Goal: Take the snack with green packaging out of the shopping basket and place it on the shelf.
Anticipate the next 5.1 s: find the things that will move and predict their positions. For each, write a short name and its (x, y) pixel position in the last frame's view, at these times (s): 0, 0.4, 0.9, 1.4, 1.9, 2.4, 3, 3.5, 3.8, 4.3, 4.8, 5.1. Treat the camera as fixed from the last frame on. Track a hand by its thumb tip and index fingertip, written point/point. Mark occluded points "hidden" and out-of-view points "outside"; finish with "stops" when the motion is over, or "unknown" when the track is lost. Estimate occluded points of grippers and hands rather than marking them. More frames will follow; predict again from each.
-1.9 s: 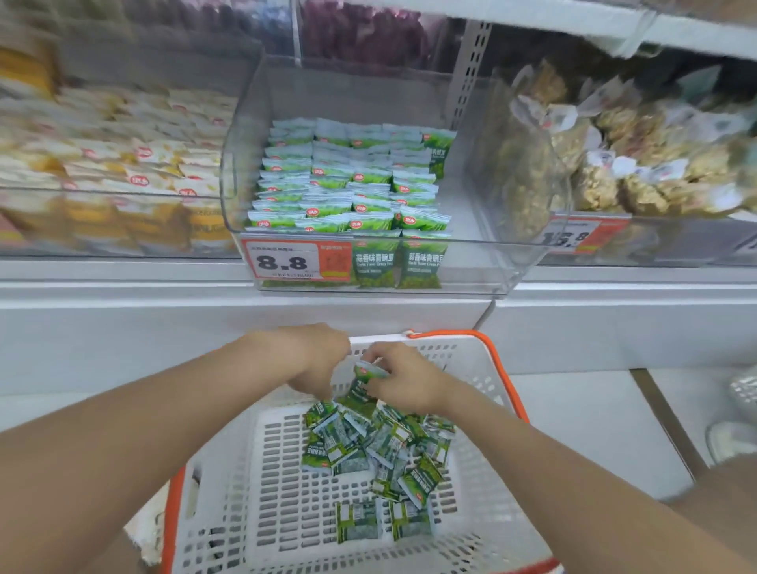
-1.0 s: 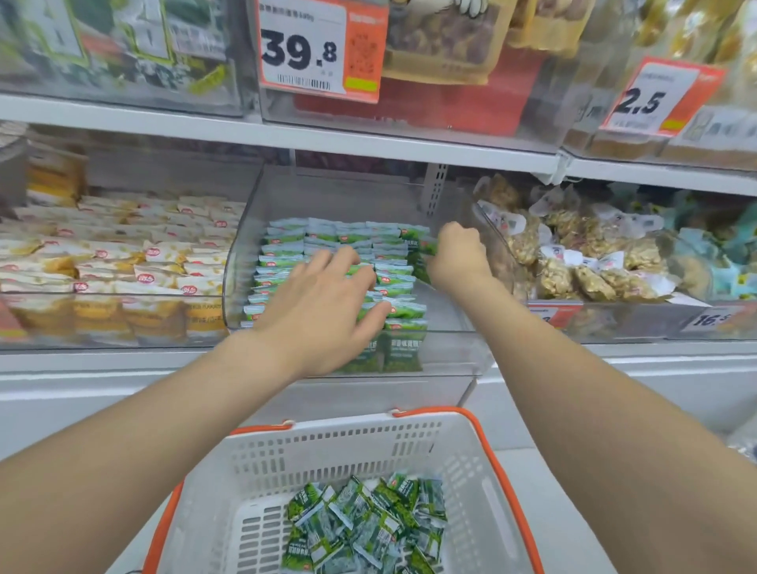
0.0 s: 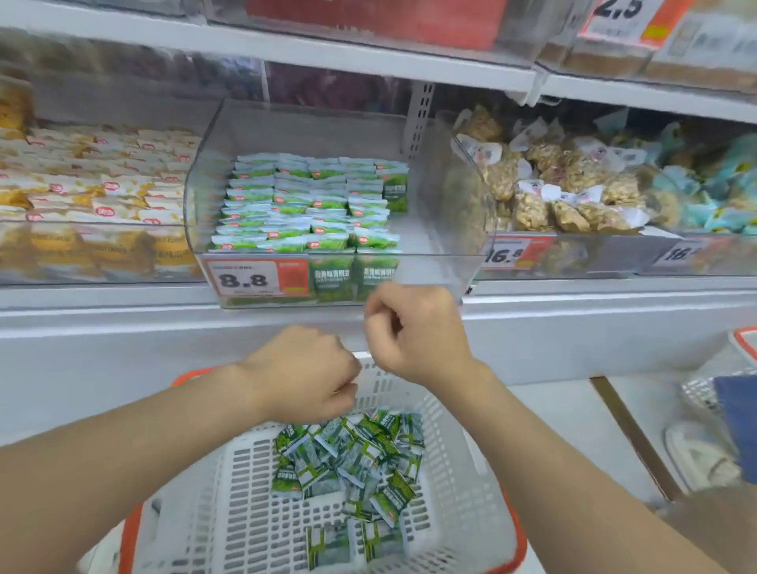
green snack packet: hidden hidden (349, 440) (338, 354) (397, 191) (393, 194) (398, 198) (398, 198) (398, 198) (398, 198) hidden hidden
green snack packet: hidden hidden hidden hidden hidden hidden hidden hidden (356, 420) (356, 351) (402, 174) (400, 184)
left hand: (351, 384)/(322, 384) (295, 428)/(285, 437) (293, 419)/(282, 430) (340, 383)/(324, 377) (346, 225)/(325, 219) (343, 222)/(321, 220) (314, 434)/(298, 439) (303, 431)/(294, 442) (306, 425)/(314, 425) (368, 386)/(344, 353) (362, 214)/(356, 214) (361, 224)/(360, 224)
right hand: (383, 306)/(376, 314) (376, 455)/(370, 432) (347, 448)/(351, 452) (335, 362)/(328, 350) (417, 192)/(421, 174) (417, 189)/(416, 166) (371, 395)/(371, 399) (381, 454)/(374, 441) (357, 421)/(361, 421) (357, 344)/(362, 330) (401, 167)/(420, 156) (406, 197)/(410, 177)

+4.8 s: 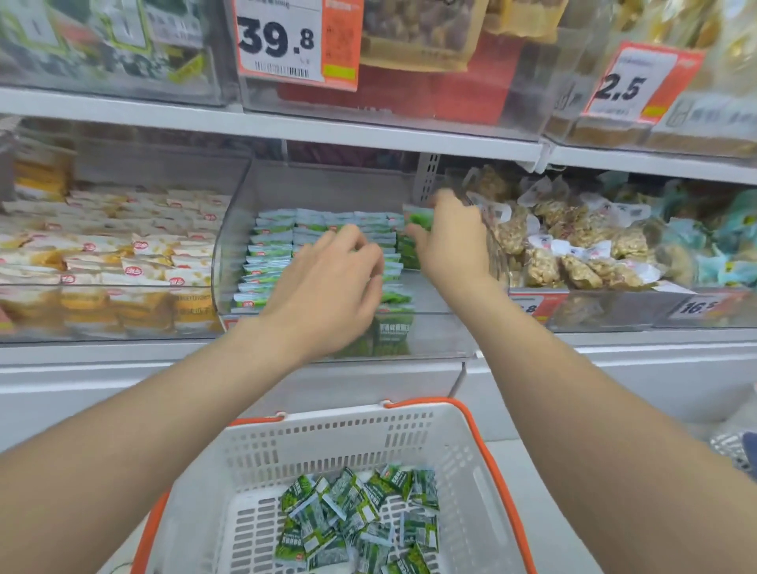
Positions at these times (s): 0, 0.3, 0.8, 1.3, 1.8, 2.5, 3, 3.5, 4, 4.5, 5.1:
green snack packet: (415, 231) (414, 239) (412, 249) stops
green snack packet: hidden hidden hidden hidden hidden (376, 439) (402, 368) (410, 257) (411, 263) (415, 274) (415, 274)
left hand: (379, 274)/(373, 274) (376, 281)/(375, 279) (384, 299)/(365, 312) (330, 495)/(322, 502) (308, 504)/(301, 515) (359, 451)/(366, 443) (386, 379)/(382, 378) (372, 297)/(346, 284) (373, 294)/(350, 281) (331, 513)/(317, 520) (285, 536)/(280, 547)
right hand: (415, 225)/(433, 214) (419, 249)/(422, 229) (418, 262)/(415, 265) (395, 488)/(397, 490) (399, 551)/(374, 537) (357, 455)/(373, 454) (397, 374)/(408, 392) (431, 257)/(434, 236) (421, 250)/(435, 241) (391, 479)/(400, 480) (375, 556)/(350, 534)

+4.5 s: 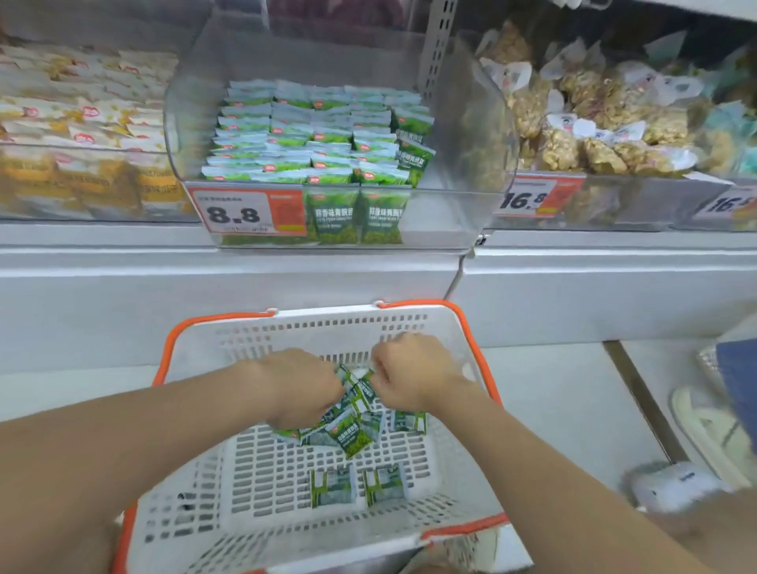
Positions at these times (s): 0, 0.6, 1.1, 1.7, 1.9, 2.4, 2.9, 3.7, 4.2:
green snack packet: hidden hidden (332, 387) (442, 100) (422, 150) (414, 152) stops
green snack packet: (409, 421) (409, 421) (409, 421) (409, 421) (409, 421) (409, 421) (409, 421) (392, 397) (380, 380)
left hand: (320, 396)/(307, 402) (280, 417)/(276, 426) (325, 419)/(306, 409) (350, 202)/(357, 188) (349, 167)/(347, 161) (352, 167)/(352, 175) (368, 204)/(351, 205) (311, 418)/(301, 425) (324, 392)/(323, 397)
right hand: (379, 369)/(389, 371) (366, 438)/(344, 421) (334, 381)/(331, 357) (434, 100)/(447, 78) (419, 150)/(439, 124) (419, 156)/(428, 111) (426, 141)/(422, 146) (428, 423)/(392, 406) (385, 394)/(378, 383)

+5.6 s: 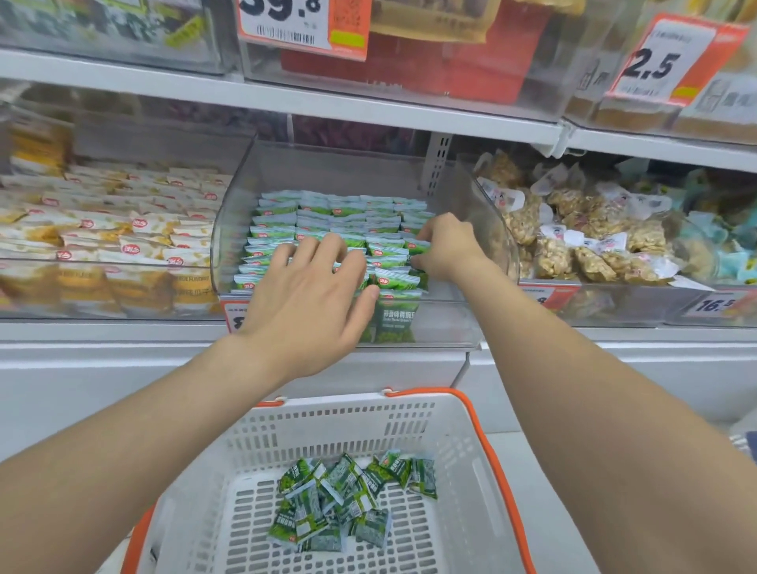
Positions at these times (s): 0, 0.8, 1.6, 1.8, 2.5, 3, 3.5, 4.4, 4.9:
green snack packet: (419, 251) (429, 271) (429, 271) (429, 271) (429, 271) hidden hidden hidden hidden
green snack packet: hidden hidden (356, 462) (365, 447) (460, 235) (418, 257) stops
left hand: (370, 285)/(345, 282) (314, 485)/(320, 482) (352, 469)/(376, 462) (368, 427)/(370, 431) (399, 277)/(388, 275) (389, 274)/(376, 271) (397, 268)/(375, 262) (313, 507)/(355, 469) (371, 468)/(368, 466)
right hand: (416, 261)/(429, 238) (392, 461)/(392, 469) (358, 488)/(356, 453) (375, 475)/(383, 445) (448, 241)/(471, 226) (405, 272)/(426, 234) (444, 265)/(429, 269) (397, 484)/(392, 483) (380, 480)/(383, 448)

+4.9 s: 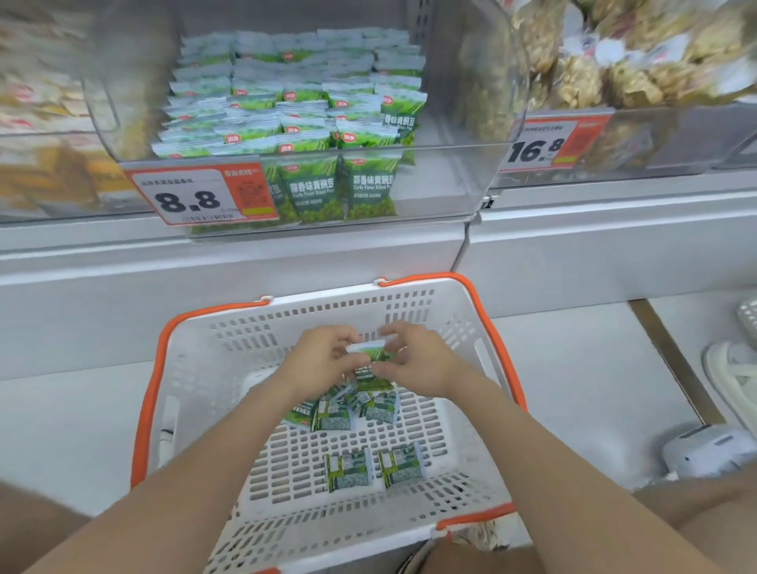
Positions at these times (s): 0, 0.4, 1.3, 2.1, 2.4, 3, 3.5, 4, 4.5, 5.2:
green snack packet: (371, 365) (376, 323) (402, 120) (407, 134) (407, 134) (407, 134) (407, 134) hidden hidden hidden
green snack packet: (300, 413) (300, 413) (300, 413) hidden hidden (342, 352) (379, 289) (426, 92) (411, 148) (414, 144)
left hand: (368, 355)/(366, 354) (359, 282)/(361, 313) (321, 111)/(305, 121) (306, 400)/(313, 394) (289, 427)/(313, 397) (333, 375)/(349, 353) (363, 318)/(352, 295) (327, 140)/(319, 136) (326, 145)/(311, 134) (365, 457)/(366, 445)
right hand: (377, 365)/(380, 336) (360, 325)/(366, 300) (398, 142)/(435, 100) (364, 380)/(368, 383) (365, 382)/(369, 384) (347, 337)/(337, 353) (376, 294)/(390, 292) (438, 87)/(442, 51) (424, 127)/(443, 94) (399, 404)/(399, 408)

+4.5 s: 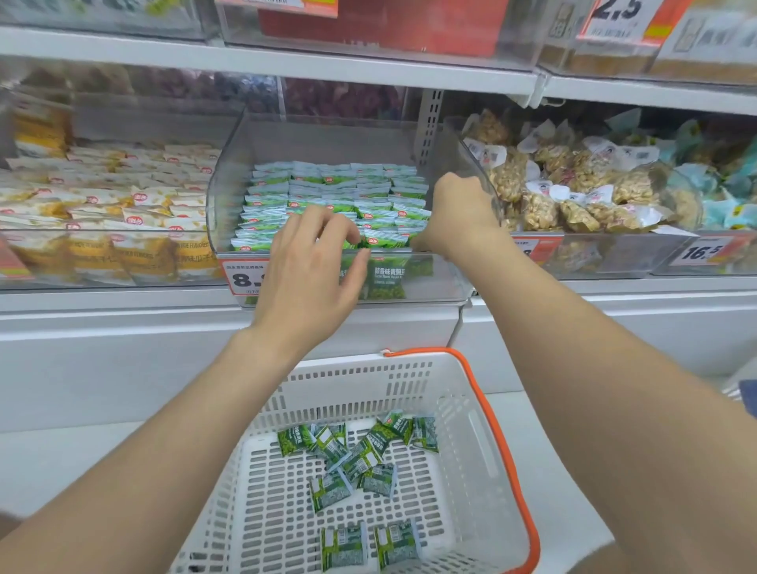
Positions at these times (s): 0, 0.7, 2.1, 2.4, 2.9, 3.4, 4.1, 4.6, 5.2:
green snack packet: (343, 547) (344, 554) (426, 263) (426, 240) (428, 273) stops
green snack packet: (295, 439) (295, 439) (295, 439) (295, 439) (295, 439) (315, 433) (343, 424) (382, 383) (439, 229)
left hand: (361, 251)/(351, 243) (363, 529)/(364, 517) (362, 310)/(364, 323) (360, 291)/(360, 286) (351, 358)/(356, 355) (299, 445)/(308, 428) (353, 419)/(336, 424) (368, 371)/(368, 376) (378, 219)/(402, 223)
right hand: (427, 237)/(441, 217) (399, 469)/(400, 474) (428, 256)/(432, 241) (439, 232)/(440, 226) (431, 224)/(429, 215) (370, 430)/(373, 431) (344, 452)/(348, 409) (371, 388)/(376, 375) (447, 226)/(441, 207)

